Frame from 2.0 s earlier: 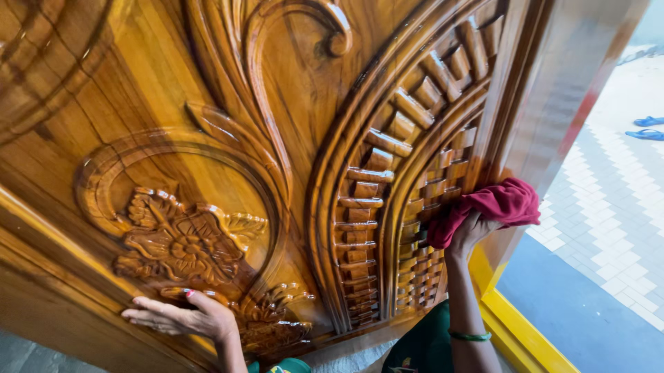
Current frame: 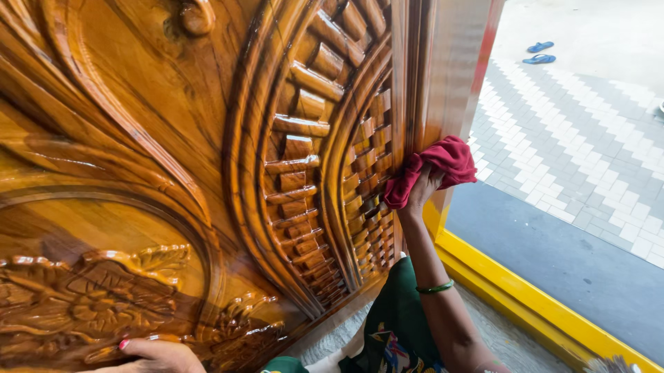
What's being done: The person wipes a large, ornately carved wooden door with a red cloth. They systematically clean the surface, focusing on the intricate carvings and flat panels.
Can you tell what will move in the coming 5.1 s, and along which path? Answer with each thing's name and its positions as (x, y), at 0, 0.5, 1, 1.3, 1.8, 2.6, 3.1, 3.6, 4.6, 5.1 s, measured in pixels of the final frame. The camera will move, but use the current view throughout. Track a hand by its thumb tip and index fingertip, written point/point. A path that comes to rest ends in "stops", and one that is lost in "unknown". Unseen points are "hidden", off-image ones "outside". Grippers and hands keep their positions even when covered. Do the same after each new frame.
red cloth: (436, 167) (388, 180) (249, 289) (271, 248) (426, 155) (355, 182) (326, 208) (319, 202) (148, 171) (7, 231)
right hand: (426, 159)/(436, 154) (357, 192)/(357, 184) (256, 305)/(240, 275) (267, 271)/(264, 229) (410, 153)/(414, 149) (332, 194)/(336, 171) (299, 247)/(299, 225) (294, 245)/(289, 210) (136, 230)/(124, 180) (14, 296)/(1, 260)

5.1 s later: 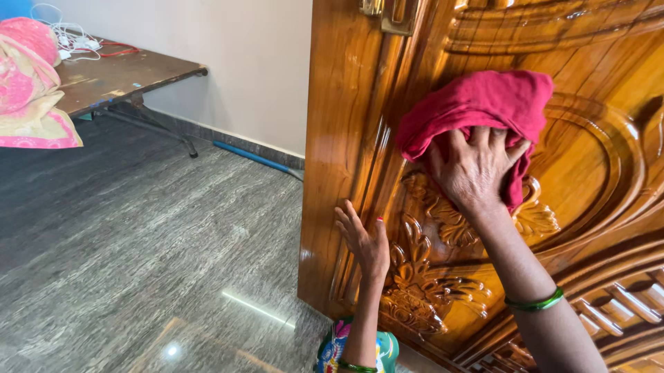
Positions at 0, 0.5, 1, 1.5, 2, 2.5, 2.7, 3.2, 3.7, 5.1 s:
red cloth: (479, 119) (425, 171) (566, 122) outside (639, 321) (657, 321) (610, 309) (536, 234) (528, 106) (356, 216)
left hand: (381, 217)/(345, 201) (382, 218)/(353, 199) (373, 217)/(343, 201) (367, 222)/(342, 202) outside/(591, 318) outside/(640, 311) outside/(625, 316) (526, 258)/(537, 238) (561, 139)/(527, 84) (374, 222)/(363, 210)
right hand: (430, 147)/(452, 128) (402, 194)/(403, 178) (512, 151)/(547, 125) (632, 279)/outside (579, 321)/(636, 307) outside outside outside/(663, 331) outside unknown

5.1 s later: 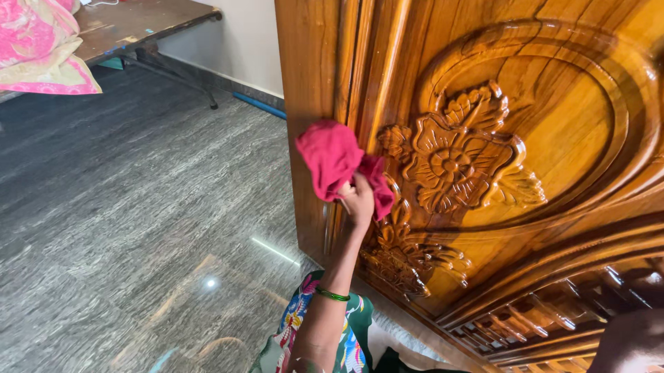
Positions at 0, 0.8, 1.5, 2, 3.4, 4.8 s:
red cloth: (342, 166) (402, 179) (414, 182) (405, 180) outside (538, 18)
left hand: (360, 173)/(350, 160) (432, 232)/(414, 164) (442, 228)/(426, 173) (406, 210)/(398, 167) outside (573, 34)/outside

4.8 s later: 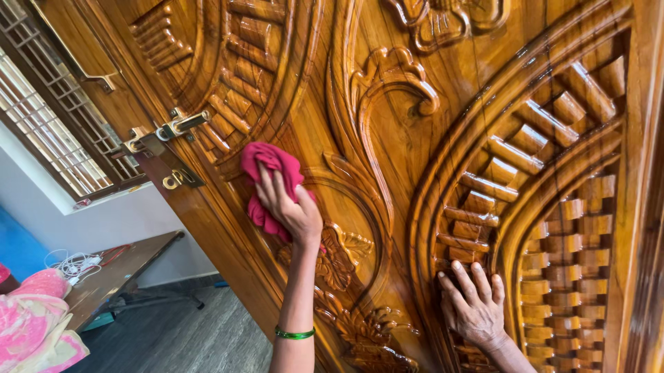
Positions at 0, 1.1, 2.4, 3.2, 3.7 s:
red cloth: (275, 186) (423, 136) (318, 308) (413, 279) (440, 260)
left hand: (294, 181)/(275, 160) (463, 150)/(457, 113) (313, 299)/(291, 302) (397, 306)/(392, 281) (403, 309)/(391, 271)
right hand: (446, 293)/(442, 273) (446, 293)/(438, 271) (467, 302)/(471, 282) (421, 326)/(420, 301) (419, 268)/(419, 260)

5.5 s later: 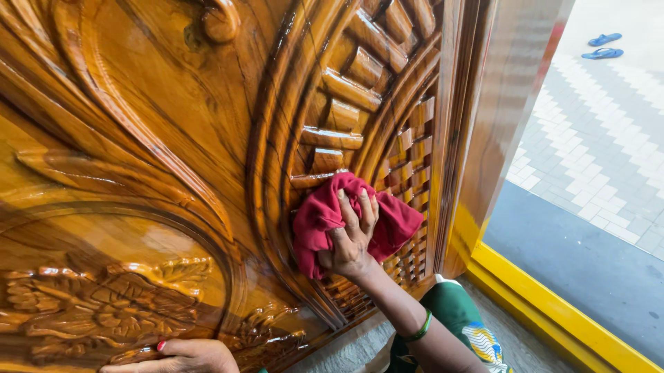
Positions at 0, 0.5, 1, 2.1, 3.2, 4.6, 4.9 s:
red cloth: (353, 223) (451, 150) (467, 173) (406, 187) (378, 203) (154, 214) (84, 252)
right hand: (325, 231)/(333, 222) (437, 148)/(466, 130) (465, 166)/(491, 156) (388, 194)/(406, 172) (350, 215)/(384, 195) (121, 242)/(97, 224) (51, 299)/(15, 284)

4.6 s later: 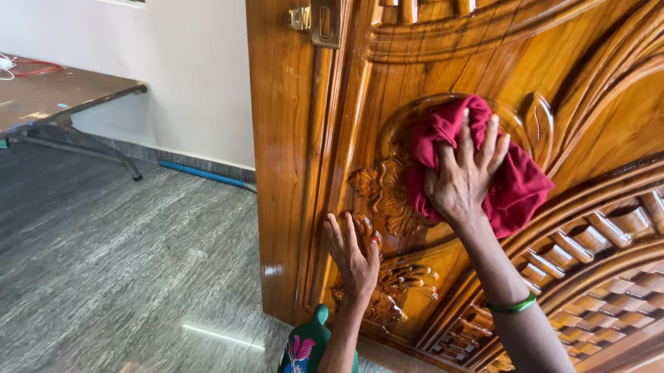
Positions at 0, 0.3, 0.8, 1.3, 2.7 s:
red cloth: (477, 166) (425, 152) (368, 230) (351, 177) (380, 228)
left hand: (373, 238)/(345, 212) (352, 239)/(327, 217) (314, 241)/(295, 224) (311, 243)/(295, 229) (421, 272)/(387, 233)
right hand: (435, 163)/(442, 144) (377, 158)/(380, 137) (343, 239)/(337, 223) (313, 191)/(316, 172) (413, 244)/(406, 222)

